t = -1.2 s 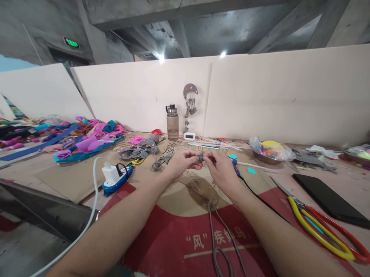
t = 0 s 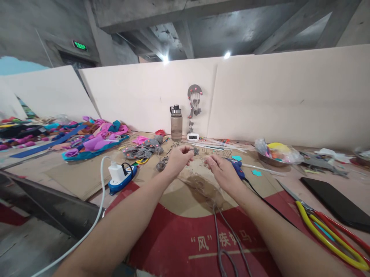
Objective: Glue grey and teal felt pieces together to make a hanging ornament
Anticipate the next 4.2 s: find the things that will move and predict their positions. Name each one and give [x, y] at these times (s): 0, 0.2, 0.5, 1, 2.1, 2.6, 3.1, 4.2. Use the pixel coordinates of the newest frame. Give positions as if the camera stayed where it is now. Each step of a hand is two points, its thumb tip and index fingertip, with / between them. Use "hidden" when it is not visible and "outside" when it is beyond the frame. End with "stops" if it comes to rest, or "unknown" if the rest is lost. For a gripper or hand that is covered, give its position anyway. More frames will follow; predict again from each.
grey felt star with cord: [195, 152] [176, 139] [164, 137] [177, 139] [179, 139] [182, 139] [187, 141] [188, 141]
blue hot glue gun: [236, 166] [236, 166] [236, 166] [236, 166] [211, 162] [215, 144] [209, 146] [208, 147]
left hand: [194, 152]/[193, 153] [176, 141]/[175, 141] [163, 135]/[161, 138] [177, 138]/[175, 139] [179, 139]/[175, 140] [182, 140]/[179, 141] [187, 142]/[184, 143] [187, 143]/[186, 144]
right hand: [208, 157]/[207, 166] [208, 156]/[210, 163] [240, 142]/[237, 146] [228, 162]/[232, 164] [214, 168]/[213, 167] [212, 157]/[217, 150] [209, 160]/[208, 152] [208, 161]/[207, 152]

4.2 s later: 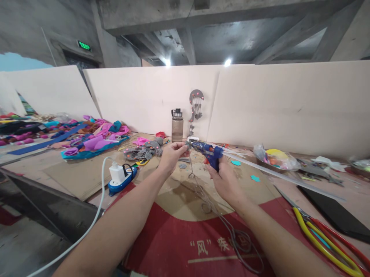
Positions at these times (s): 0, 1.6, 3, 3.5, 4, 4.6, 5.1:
grey felt star with cord: [189, 145] [188, 144] [206, 159] [206, 160] [207, 163] [207, 165] [206, 167]
blue hot glue gun: [210, 152] [221, 154] hidden hidden hidden hidden hidden
left hand: [189, 146]/[187, 147] [188, 145]/[185, 146] [206, 161]/[203, 162] [205, 162]/[204, 164] [208, 164]/[208, 167] [206, 167]/[205, 167] [205, 168]/[206, 170]
right hand: [209, 165]/[208, 156] [216, 162]/[218, 161] [211, 160]/[211, 165] [211, 161]/[212, 166] [211, 164]/[211, 166] [209, 165]/[210, 166] [208, 167]/[209, 170]

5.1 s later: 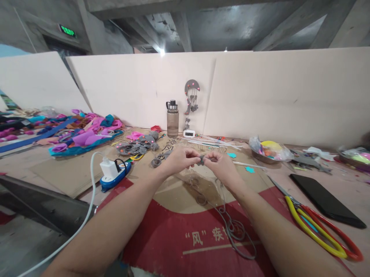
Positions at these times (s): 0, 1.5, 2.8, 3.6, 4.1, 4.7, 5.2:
grey felt star with cord: [201, 160] [199, 154] [194, 150] [163, 135] [180, 139] [181, 140] [183, 141]
blue hot glue gun: hidden hidden [224, 162] [224, 162] [218, 151] [213, 142] [206, 146]
left hand: [200, 161]/[201, 163] [198, 155]/[196, 155] [193, 151]/[191, 152] [164, 136]/[162, 138] [180, 139]/[177, 142] [182, 141]/[179, 143] [184, 142]/[180, 144]
right hand: [203, 160]/[205, 163] [203, 155]/[206, 163] [201, 158]/[200, 161] [192, 190]/[186, 194] unknown

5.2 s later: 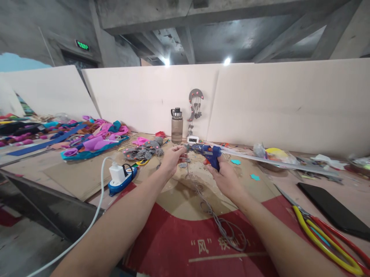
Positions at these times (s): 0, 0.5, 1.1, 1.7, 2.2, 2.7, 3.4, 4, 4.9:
grey felt star with cord: [188, 148] [188, 148] [188, 149] [188, 147] [203, 158] [205, 157] [205, 158] [208, 161] [204, 160]
blue hot glue gun: [210, 153] [209, 154] [208, 154] [219, 158] [214, 154] stops
left hand: [189, 148]/[185, 150] [188, 150]/[186, 152] [189, 149]/[187, 152] [189, 147]/[185, 150] [199, 158]/[199, 158] [202, 158]/[200, 161] [203, 161]/[203, 162] [208, 163]/[208, 165] [204, 161]/[202, 163]
right hand: [209, 165]/[206, 159] [209, 165]/[206, 160] [209, 165]/[206, 160] [217, 167]/[222, 168] [204, 164]/[211, 158] [208, 160]/[208, 162] [208, 160]/[209, 164] [211, 160]/[212, 164] [210, 162]/[209, 166]

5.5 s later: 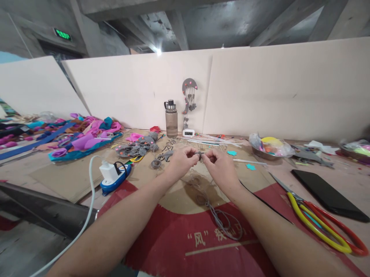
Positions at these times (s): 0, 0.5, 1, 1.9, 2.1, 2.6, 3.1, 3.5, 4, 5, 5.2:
grey felt star with cord: [200, 155] [202, 159] [199, 162] [168, 137] [156, 135] [165, 135] [175, 136] [178, 136] [181, 139] stops
blue hot glue gun: [209, 147] [209, 147] [209, 147] [209, 147] [209, 147] [209, 147] [217, 158] [216, 133] [209, 137] [205, 140] [205, 140]
left hand: [199, 156]/[199, 159] [201, 159]/[203, 161] [198, 163]/[198, 165] [169, 139]/[167, 141] [155, 137]/[152, 140] [164, 136]/[163, 137] [175, 138]/[172, 140] [177, 138]/[176, 141] [182, 141]/[180, 144] [186, 142]/[183, 145] [185, 142]/[183, 145]
right hand: [204, 155]/[207, 161] [205, 159]/[206, 163] [203, 160]/[203, 165] [207, 153]/[203, 158] [219, 147]/[214, 151] [206, 169]/[203, 175] [224, 166]/[222, 166] [216, 145]/[216, 149] [209, 153]/[209, 149] stops

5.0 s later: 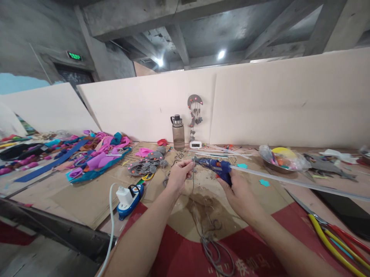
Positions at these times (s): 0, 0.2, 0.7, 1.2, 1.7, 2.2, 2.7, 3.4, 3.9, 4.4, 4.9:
grey felt star with cord: [194, 162] [194, 162] [192, 159] [198, 162] [205, 167] [206, 168] [209, 169] [210, 171] [209, 171] [207, 169] [207, 169]
blue hot glue gun: [219, 167] [219, 167] [228, 162] [223, 175] [241, 186] stops
left hand: [197, 163]/[194, 165] [197, 163]/[194, 165] [194, 162]/[189, 164] [197, 165]/[195, 166] [204, 170]/[201, 169] [210, 171]/[206, 170] [211, 175]/[210, 172] [211, 174]/[210, 175] [211, 174]/[210, 174] [208, 173]/[207, 174] [207, 172]/[207, 173]
right hand: [220, 177]/[218, 171] [220, 176]/[218, 171] [225, 172]/[226, 173] [225, 172]/[229, 173] [208, 172]/[211, 169] [212, 172]/[211, 172] [212, 170]/[211, 174] [213, 170]/[212, 177] [211, 170]/[213, 180] [210, 172]/[211, 182] [210, 173]/[212, 181]

